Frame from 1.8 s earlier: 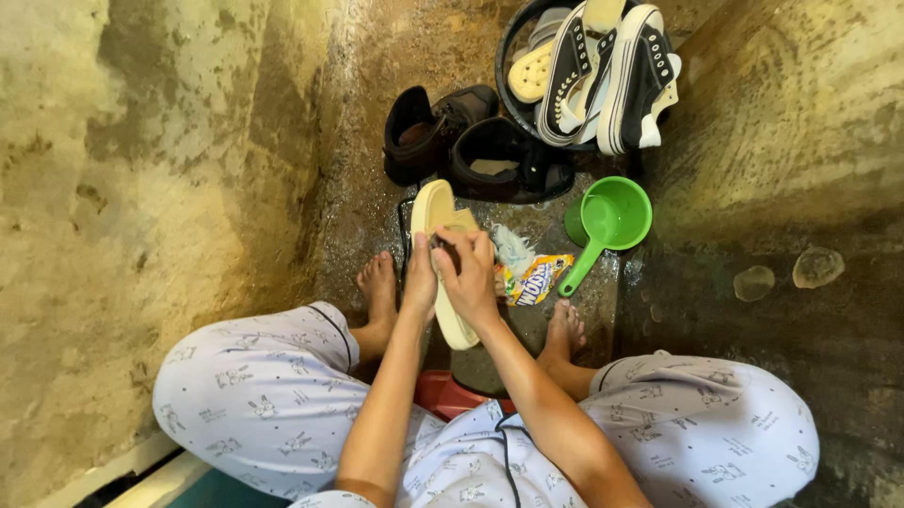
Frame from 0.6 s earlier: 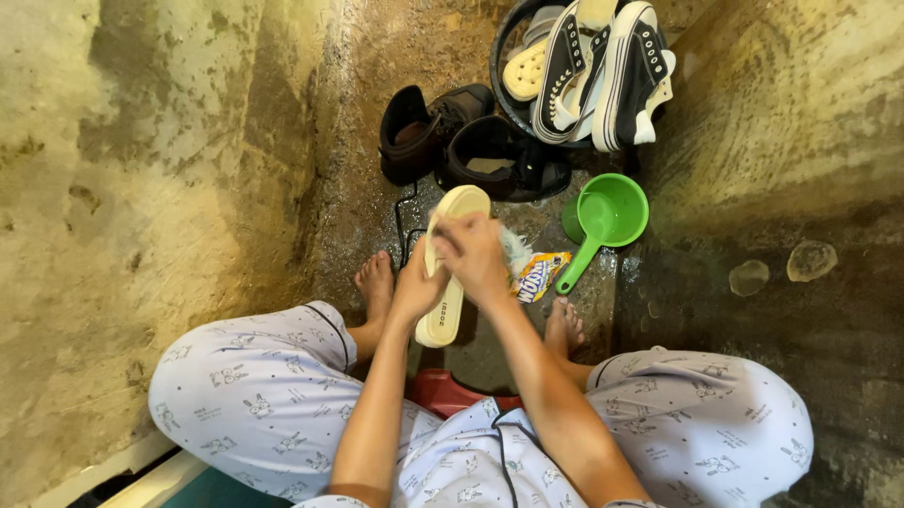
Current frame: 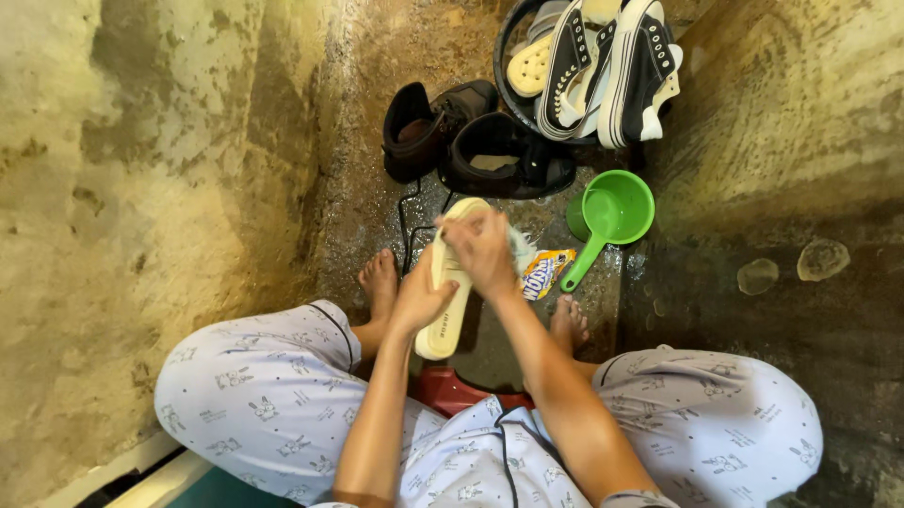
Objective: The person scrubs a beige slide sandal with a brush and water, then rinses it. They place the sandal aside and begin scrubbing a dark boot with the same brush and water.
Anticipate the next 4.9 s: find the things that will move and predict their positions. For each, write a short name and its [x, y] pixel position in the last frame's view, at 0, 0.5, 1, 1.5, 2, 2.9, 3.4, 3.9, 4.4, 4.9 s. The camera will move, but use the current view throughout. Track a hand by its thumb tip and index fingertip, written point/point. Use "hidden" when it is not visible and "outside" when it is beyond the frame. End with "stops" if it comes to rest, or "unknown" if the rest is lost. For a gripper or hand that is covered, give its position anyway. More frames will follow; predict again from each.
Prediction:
beige slide sandal: [448, 277] [455, 268] [455, 267] [452, 267] [445, 253] [450, 253] [442, 249] [441, 251] [448, 258] [449, 254]
left hand: [455, 285]/[443, 243] [459, 278]/[446, 241] [457, 279]/[441, 244] [445, 253]/[428, 242] [439, 251]/[420, 235] [440, 249]/[423, 231] [433, 247]/[421, 235] [437, 242]/[427, 229] [441, 254]/[429, 237] [439, 255]/[427, 241]
right hand: [445, 236]/[441, 222] [468, 221]/[470, 211] [468, 230]/[472, 225] [461, 251]/[458, 213] [455, 254]/[450, 216] [463, 241]/[452, 210] [459, 252]/[447, 226] [461, 252]/[446, 224] [463, 247]/[443, 221] [464, 245]/[447, 220]

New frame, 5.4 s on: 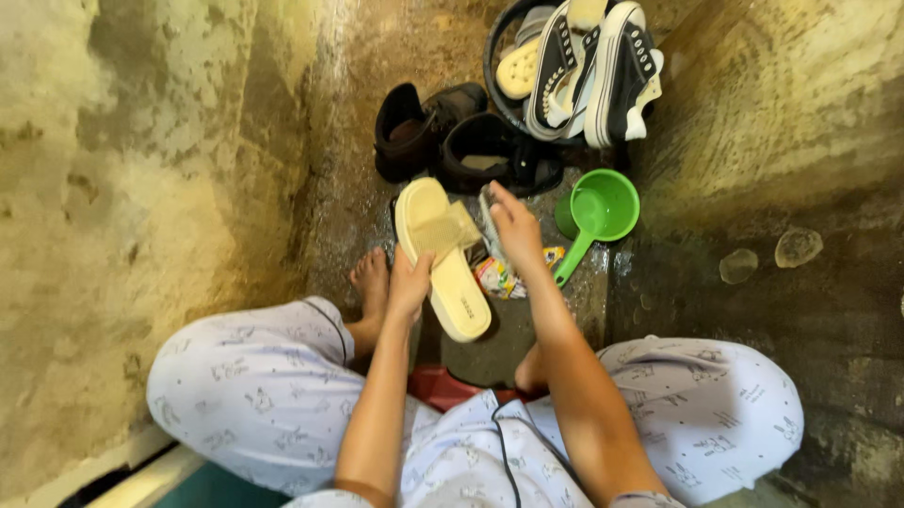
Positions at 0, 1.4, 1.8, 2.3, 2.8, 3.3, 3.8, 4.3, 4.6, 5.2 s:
beige slide sandal: [444, 258] [442, 251] [435, 249] [427, 248] [439, 256] [461, 266] [460, 265] [445, 254] [476, 252] [535, 211]
small brown scrub brush: [489, 213] [456, 229] [448, 230] [443, 228] [447, 227] [470, 219] [468, 227] [447, 238] [509, 229] hidden
left hand: [431, 251]/[424, 236] [412, 248]/[401, 221] [428, 243]/[410, 246] [419, 239]/[407, 246] [432, 251]/[422, 252] [442, 259]/[431, 258] [444, 255]/[432, 257] [434, 242]/[426, 247] [460, 238]/[447, 239] [535, 198]/[522, 192]
right hand: [492, 205]/[487, 182] [457, 245]/[447, 201] [455, 249]/[435, 209] [434, 235]/[433, 209] [440, 226]/[444, 207] [450, 222]/[453, 205] [457, 225]/[462, 208] [446, 237]/[450, 218] [518, 206]/[514, 196] [597, 209]/[591, 207]

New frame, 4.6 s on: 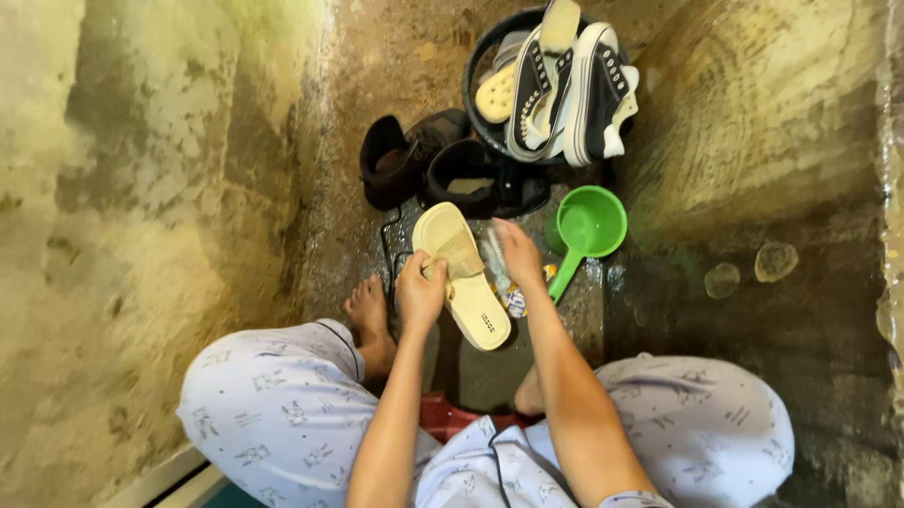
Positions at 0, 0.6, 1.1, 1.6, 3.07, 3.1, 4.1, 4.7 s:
beige slide sandal: [460, 275] [518, 228] [521, 227] [522, 225] [440, 265] [443, 264] [466, 264] [434, 249]
small brown scrub brush: [493, 248] hidden hidden hidden [502, 233] [495, 232] [471, 204] [464, 236]
left hand: [443, 263]/[431, 264] [516, 216]/[503, 211] [523, 215]/[511, 214] [513, 213]/[504, 213] [425, 245]/[418, 249] [424, 243]/[418, 247] [438, 239]/[432, 238] [409, 224]/[407, 228]
right hand: [500, 225]/[495, 215] [583, 218]/[578, 216] [576, 202]/[568, 200] [589, 227]/[584, 224] [490, 235]/[497, 216] [487, 233]/[490, 214] [465, 227]/[461, 197] [455, 246]/[456, 217]

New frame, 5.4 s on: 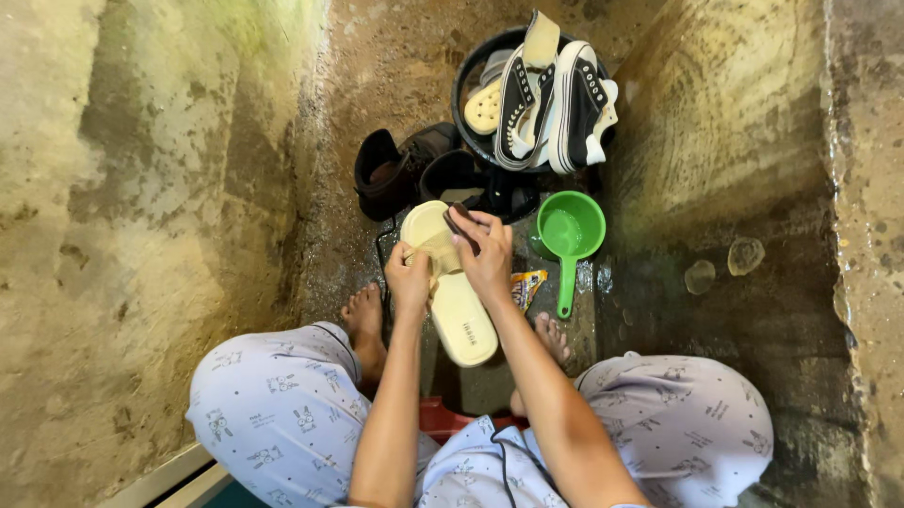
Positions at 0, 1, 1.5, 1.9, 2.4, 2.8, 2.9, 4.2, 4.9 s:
beige slide sandal: [448, 282] [440, 278] [434, 276] [433, 277] [429, 276] [444, 296] [440, 302] [442, 287] [440, 268]
small brown scrub brush: [460, 226] [452, 240] [443, 246] [448, 238] [452, 252] [457, 235] [444, 246] [468, 245] [459, 262]
left hand: [421, 252]/[417, 260] [425, 254]/[415, 256] [416, 254]/[407, 254] [407, 247]/[401, 255] [403, 249]/[394, 258] [431, 262]/[426, 266] [430, 267]/[427, 270] [409, 240]/[417, 249] [411, 276]/[389, 260]
right hand: [453, 243]/[452, 214] [449, 256]/[441, 230] [440, 267]/[431, 241] [450, 254]/[444, 228] [448, 265]/[445, 239] [456, 254]/[445, 232] [443, 267]/[429, 248] [451, 268]/[464, 214] [452, 262]/[454, 242]

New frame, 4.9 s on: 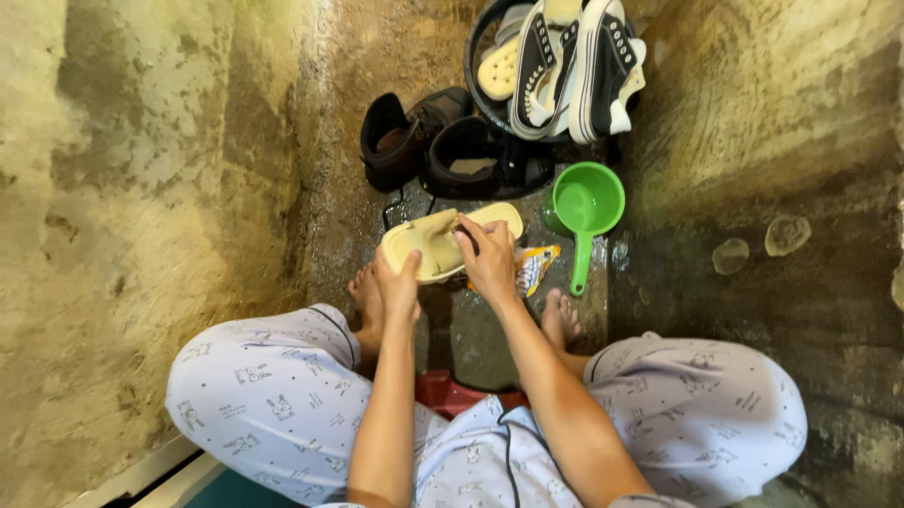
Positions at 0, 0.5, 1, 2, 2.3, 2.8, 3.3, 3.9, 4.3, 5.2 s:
beige slide sandal: [445, 243] [434, 250] [431, 245] [432, 243] [430, 241] [431, 241] [434, 241] [430, 240] stops
small brown scrub brush: [465, 237] [456, 232] [450, 226] [487, 226] [455, 225] [473, 215] [493, 221] [456, 219] [473, 220] [457, 221]
left hand: [414, 252]/[392, 236] [408, 260]/[390, 250] [406, 254]/[386, 246] [401, 251]/[381, 244] [404, 249]/[383, 238] [406, 252]/[384, 239] [407, 253]/[387, 239] [411, 250]/[388, 232] [404, 249]/[372, 233] [408, 248]/[378, 230]
right hand: [457, 237]/[460, 215] [451, 241]/[454, 220] [449, 243]/[446, 220] [477, 241]/[479, 215] [457, 244]/[457, 218] [466, 232]/[464, 208] [483, 231]/[481, 208] [459, 237]/[456, 212] [469, 234]/[469, 211] [463, 233]/[461, 208]

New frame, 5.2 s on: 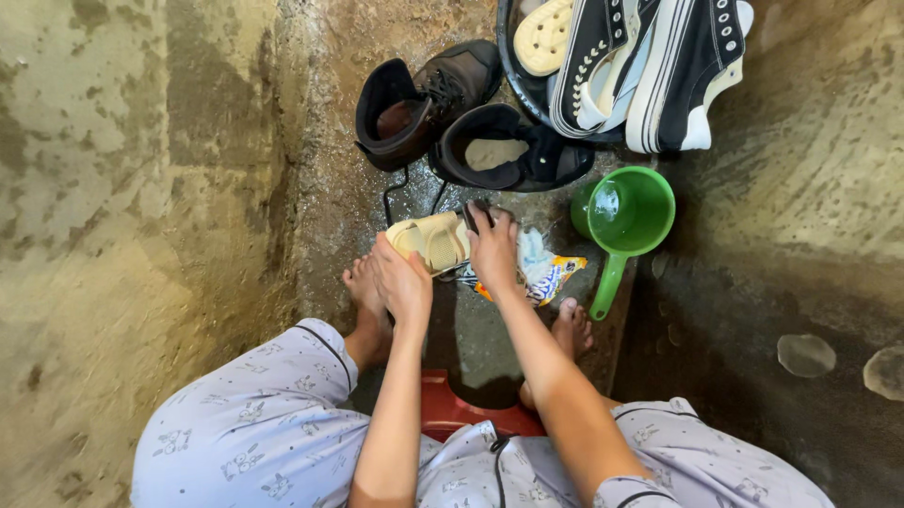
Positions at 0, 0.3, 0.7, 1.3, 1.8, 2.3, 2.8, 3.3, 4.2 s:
small brown scrub brush: [476, 217] [504, 220] [506, 228] [472, 222] [503, 210] [497, 215] [480, 239] [505, 229] [491, 223]
right hand: [482, 232]/[482, 202] [495, 231]/[501, 202] [492, 243]/[502, 213] [475, 240]/[476, 210] [492, 230]/[493, 202] [484, 232]/[487, 200] [472, 251]/[476, 219] [490, 243]/[493, 213] [487, 240]/[486, 212]

